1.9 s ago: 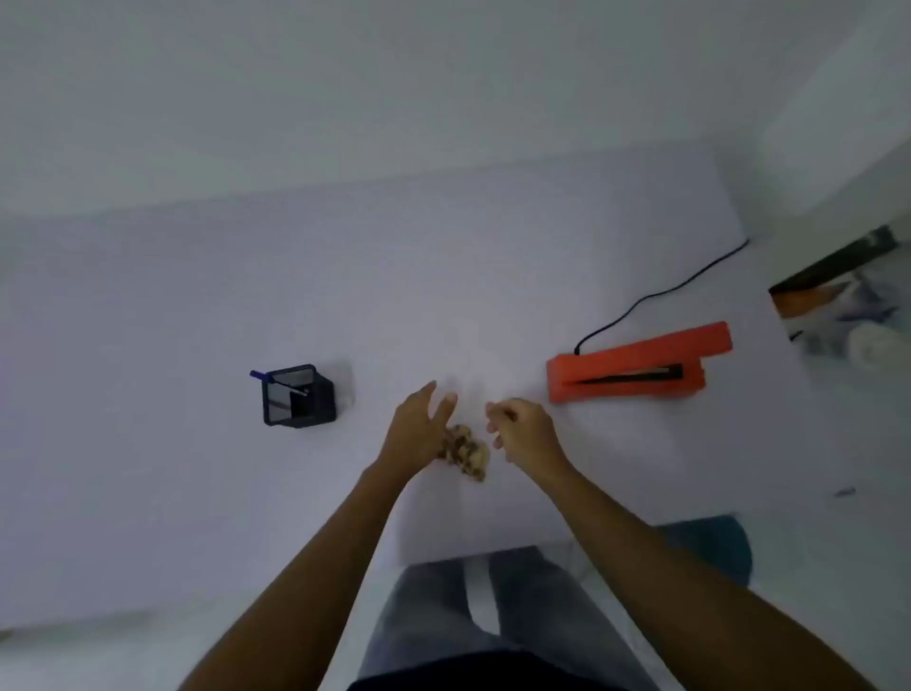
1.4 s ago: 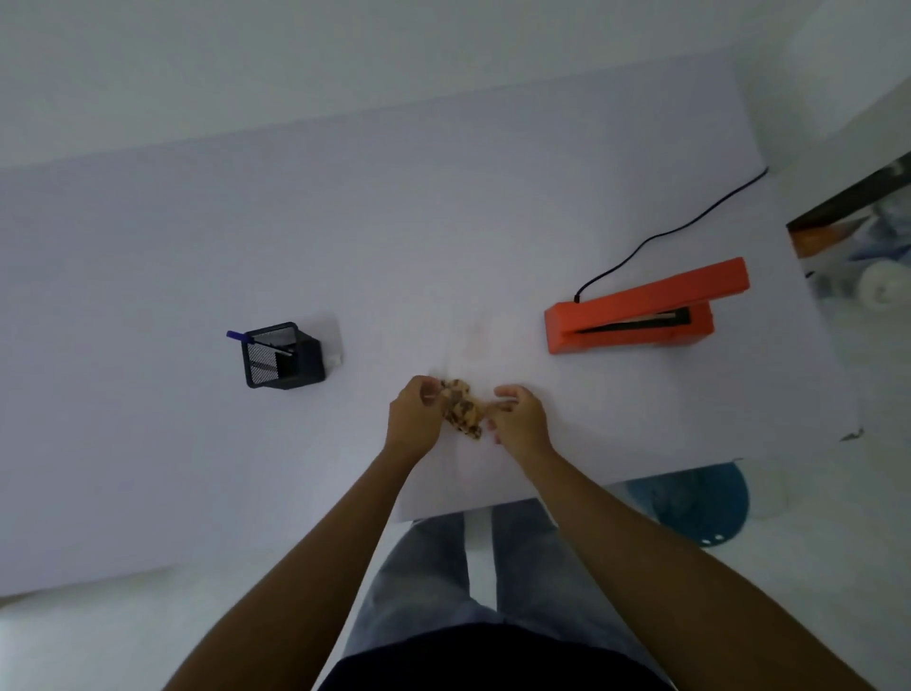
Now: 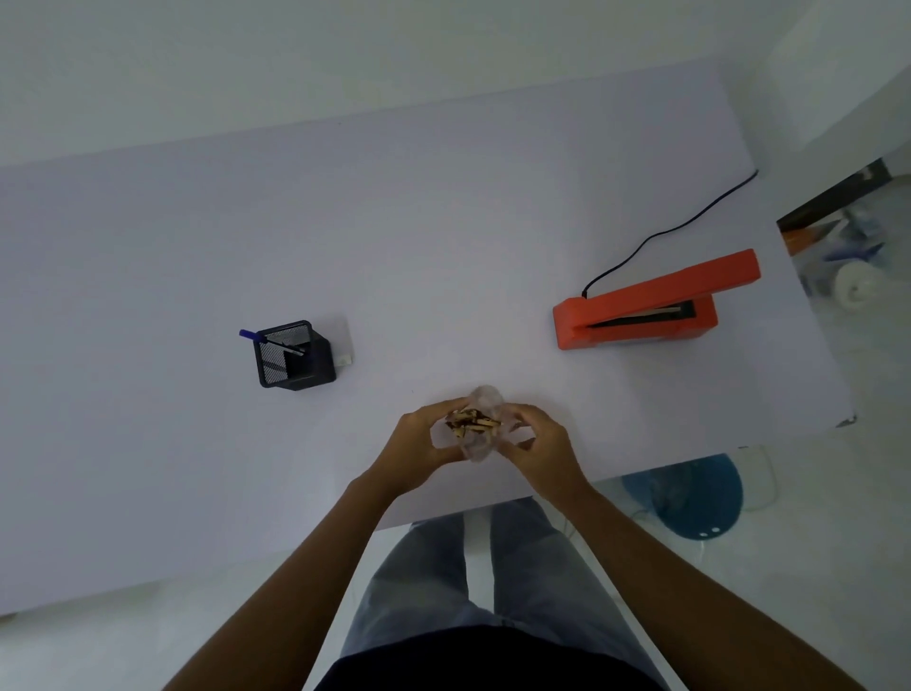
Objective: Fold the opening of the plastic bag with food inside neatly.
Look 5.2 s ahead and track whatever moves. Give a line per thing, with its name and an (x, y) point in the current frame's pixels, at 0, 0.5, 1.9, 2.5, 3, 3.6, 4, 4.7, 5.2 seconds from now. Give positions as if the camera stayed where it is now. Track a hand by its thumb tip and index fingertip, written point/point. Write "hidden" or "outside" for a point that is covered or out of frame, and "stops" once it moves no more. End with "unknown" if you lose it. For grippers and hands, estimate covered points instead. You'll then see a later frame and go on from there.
clear plastic bag of food: (475, 422) (473, 425) (481, 416) (485, 415) (482, 410) (481, 420) (481, 432) (486, 434) (496, 428)
left hand: (478, 438)/(473, 414) (469, 446)/(464, 412) (473, 422)/(475, 410) (468, 408)/(473, 402) (457, 391)/(468, 392) (459, 406)/(467, 409) (456, 417)/(453, 418) (463, 419)/(449, 422) (501, 440)/(469, 443)
right hand: (490, 437)/(499, 409) (483, 438)/(484, 415) (488, 424)/(487, 413) (498, 411)/(489, 405) (512, 398)/(493, 395) (511, 422)/(508, 416) (508, 430)/(512, 431) (507, 431)/(533, 451) (508, 428)/(531, 448)

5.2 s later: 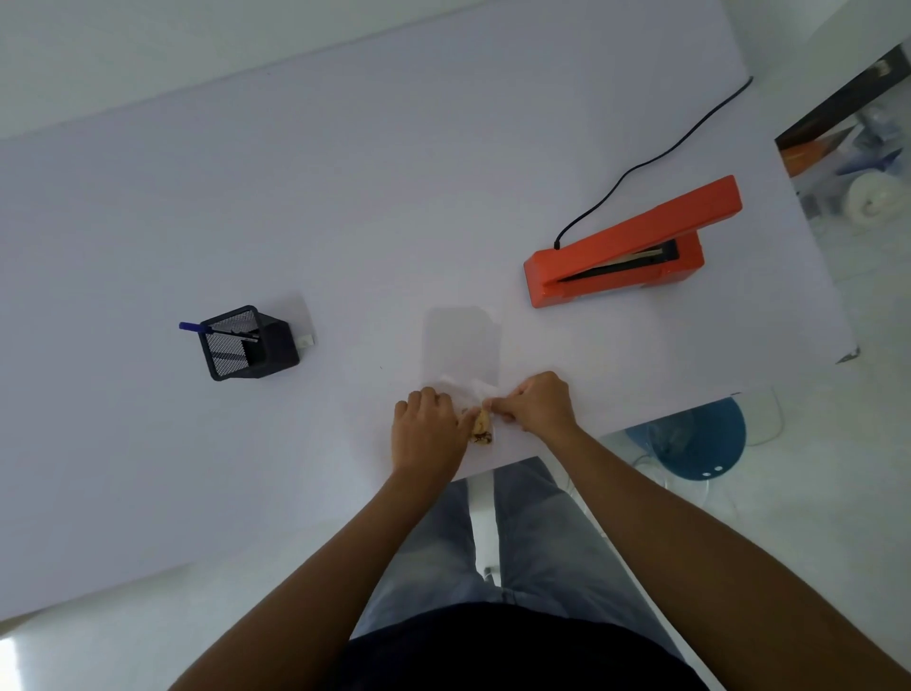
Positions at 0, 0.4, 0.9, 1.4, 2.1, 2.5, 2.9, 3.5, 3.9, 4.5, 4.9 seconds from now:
clear plastic bag of food: (467, 398) (477, 408) (464, 396) (467, 398) (468, 405) (467, 397) (468, 393) (464, 381) (458, 378) (507, 395) (612, 310)
left hand: (472, 409)/(442, 414) (502, 438)/(455, 401) (526, 450)/(487, 389) (518, 444)/(490, 390) (525, 449)/(486, 390) (530, 458)/(490, 389) (534, 467)/(491, 390) (528, 457)/(492, 391) (520, 447)/(489, 395) (495, 360)/(495, 366) (596, 338)/(599, 336)
right hand: (482, 396)/(508, 413) (504, 381)/(510, 400) (494, 357)/(476, 372) (475, 342)/(457, 361) (458, 357)/(443, 379) (440, 338)/(426, 359) (438, 272)/(428, 291) (473, 360)/(501, 335) (473, 363)/(476, 361) (539, 374)/(541, 371) (643, 344)/(644, 340)

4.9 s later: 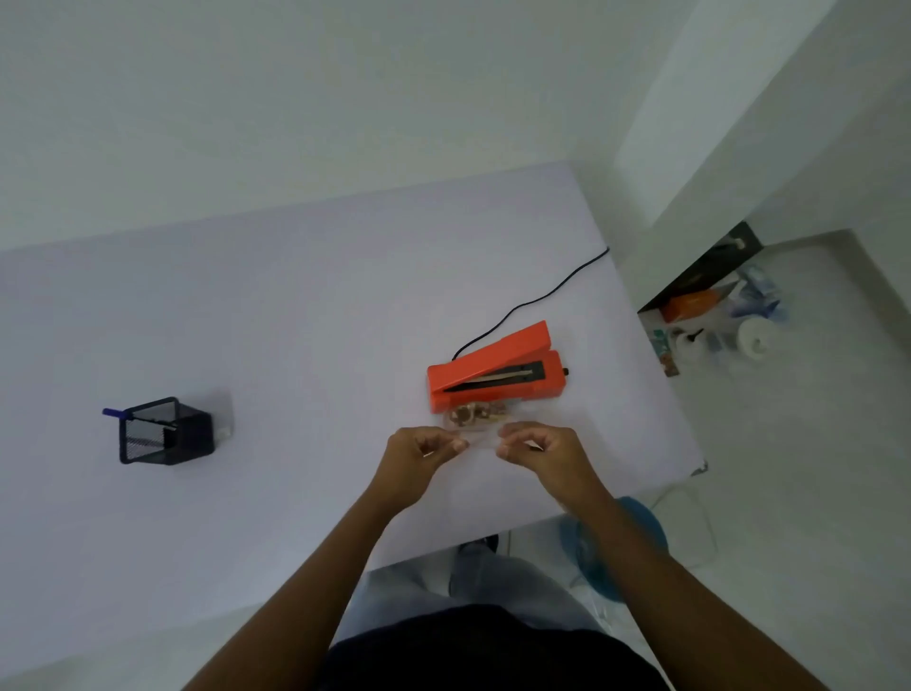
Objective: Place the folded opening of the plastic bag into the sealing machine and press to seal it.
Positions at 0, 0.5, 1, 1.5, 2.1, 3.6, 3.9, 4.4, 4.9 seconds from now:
clear plastic bag of food: (477, 420) (502, 440) (499, 425) stops
left hand: (461, 443)/(466, 442) (487, 449)/(489, 460) (482, 401)/(485, 411) (476, 398)/(478, 402) (473, 393)/(474, 401) (475, 394)/(477, 401) (474, 393)/(477, 403) (474, 392)/(484, 403) (474, 393)/(477, 410)
right hand: (501, 450)/(504, 447) (525, 458)/(525, 453) (519, 412)/(526, 430) (519, 395)/(511, 409) (521, 394)/(512, 403) (562, 313)/(553, 331) (555, 331)/(558, 337) (566, 349)/(564, 360) (564, 354)/(562, 366)

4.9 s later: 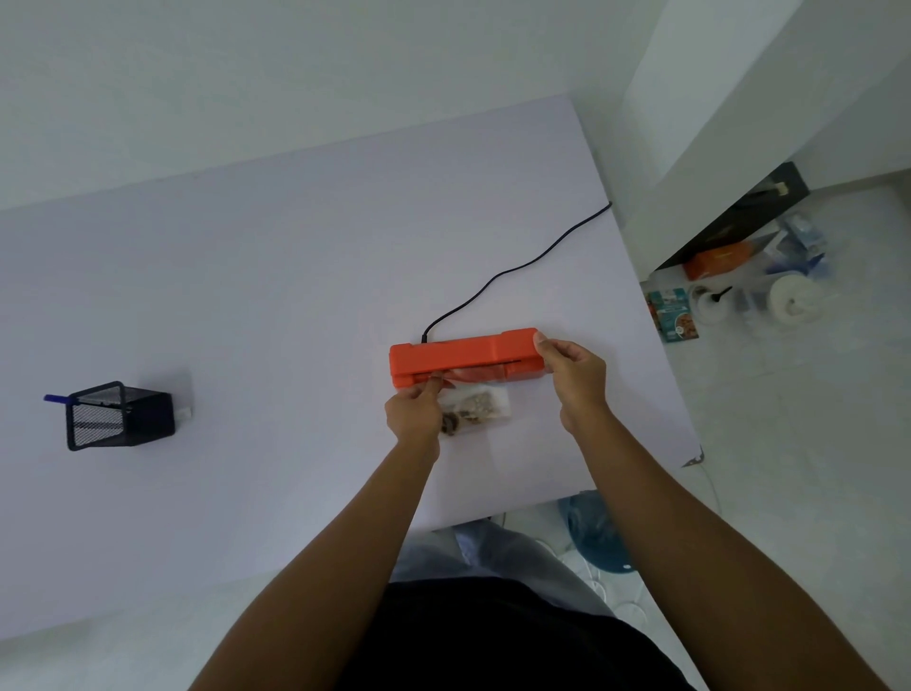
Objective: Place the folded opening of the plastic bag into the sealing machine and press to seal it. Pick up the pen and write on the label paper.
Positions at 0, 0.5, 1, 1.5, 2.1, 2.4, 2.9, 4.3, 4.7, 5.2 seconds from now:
clear plastic bag of food: (471, 406) (472, 405) (470, 406) (467, 408) (471, 405) (471, 407) (468, 405) (496, 394) (478, 395) (323, 466)
left hand: (440, 376)/(442, 396) (439, 376)/(441, 394) (439, 376)/(434, 401) (438, 377)/(436, 395) (440, 373)/(441, 392) (440, 370)/(441, 387) (438, 375)/(437, 385) (485, 332)/(489, 334) (450, 355)/(459, 353) (284, 416)/(290, 416)
right hand: (538, 335)/(537, 347) (536, 334)/(539, 343) (530, 334)/(538, 347) (530, 334)/(539, 349) (535, 334)/(541, 341) (518, 316)/(525, 316) (443, 318)/(421, 307) (524, 365)/(519, 347) (510, 419)/(488, 389) (363, 458)/(360, 453)

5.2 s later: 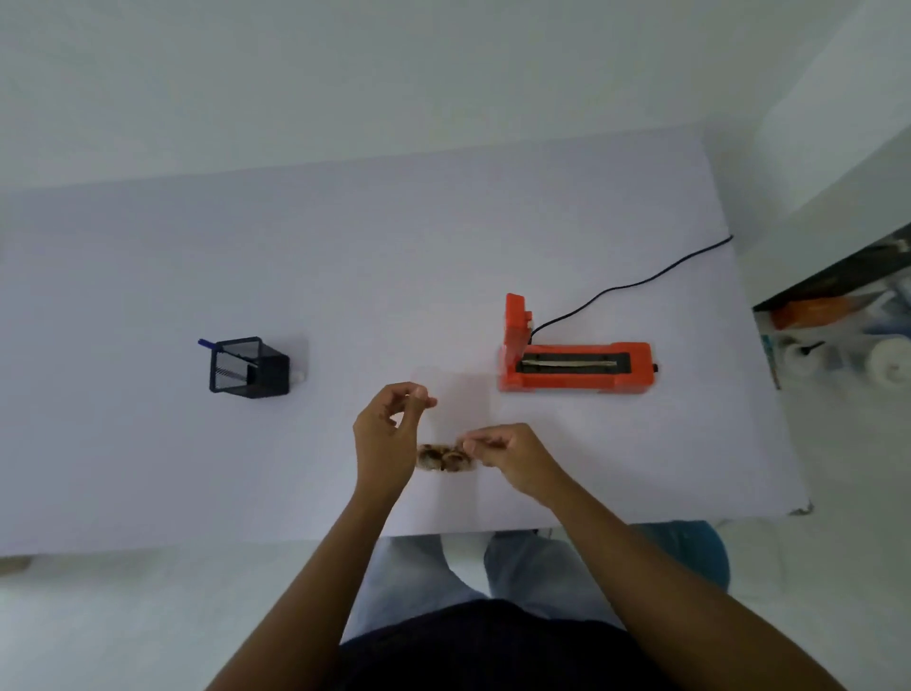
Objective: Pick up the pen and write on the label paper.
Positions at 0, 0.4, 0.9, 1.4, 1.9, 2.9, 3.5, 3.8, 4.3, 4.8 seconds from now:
clear plastic bag of food: (447, 443) (394, 405) (383, 403) stops
blue pen: (225, 352) (225, 352) (225, 352) (227, 354) (238, 339) (274, 363) (354, 357) (320, 365) (318, 381) (336, 376)
blue pen cap: hidden hidden hidden hidden hidden (217, 388) (170, 377) (204, 389) (243, 403) hidden
left hand: (418, 389)/(421, 391) (376, 394)/(364, 386) (354, 385)/(349, 377) (214, 372)/(213, 373) (204, 371)/(195, 395) (211, 387)/(208, 412) (172, 375)/(150, 405) (217, 398)/(223, 408) (241, 406)/(242, 408) (261, 384)/(274, 361)
right hand: (469, 445)/(464, 440) (405, 399)/(404, 402) (411, 370)/(432, 361) (224, 355)/(229, 360) (239, 349)/(214, 342) (261, 348)/(240, 369) (342, 350)/(327, 357) (306, 343)/(289, 369) (303, 359)/(288, 384) (307, 354)/(298, 374)

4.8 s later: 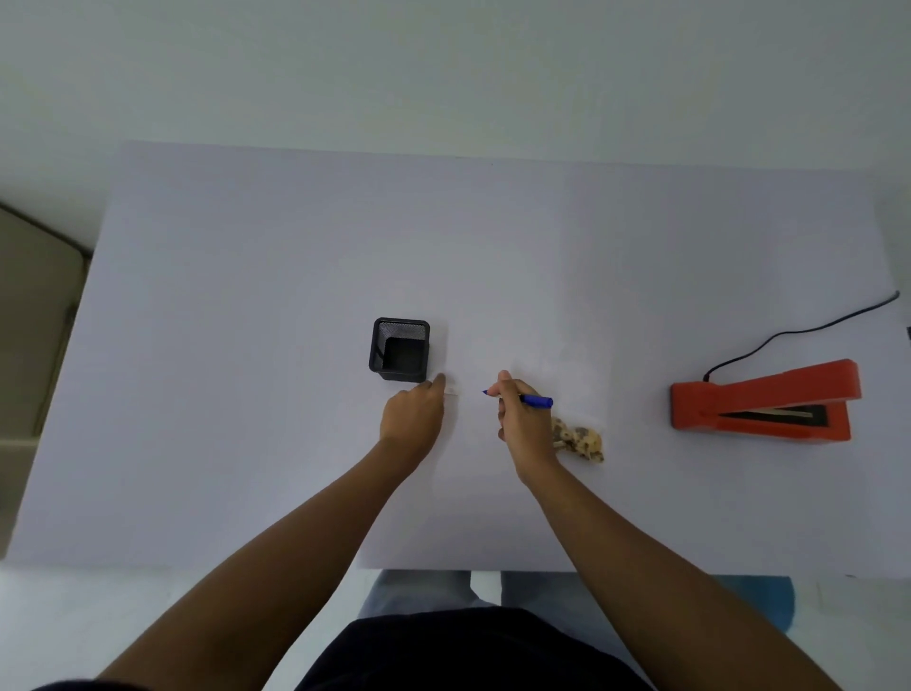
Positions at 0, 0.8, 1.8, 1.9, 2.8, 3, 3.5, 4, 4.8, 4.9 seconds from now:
blue pen: (520, 399) (502, 404) (498, 401) (496, 401) (490, 398) (488, 398) (485, 407) (471, 412) (468, 420) (472, 409)
left hand: (426, 397)/(436, 372) (437, 404)/(435, 405) (433, 412)/(432, 414) (431, 409)/(431, 412) (436, 400)/(431, 402) (434, 399)/(431, 402) (433, 403)/(436, 394) (437, 401)/(437, 403) (450, 403)/(448, 404) (448, 405)/(444, 412)
right hand: (505, 376)/(488, 394) (487, 389)/(478, 388) (480, 383)/(471, 393) (479, 382)/(469, 395) (472, 380)/(463, 393) (471, 380)/(462, 394) (472, 404)/(470, 387) (466, 417)/(460, 389) (464, 406)/(457, 396) (461, 398)/(462, 388)

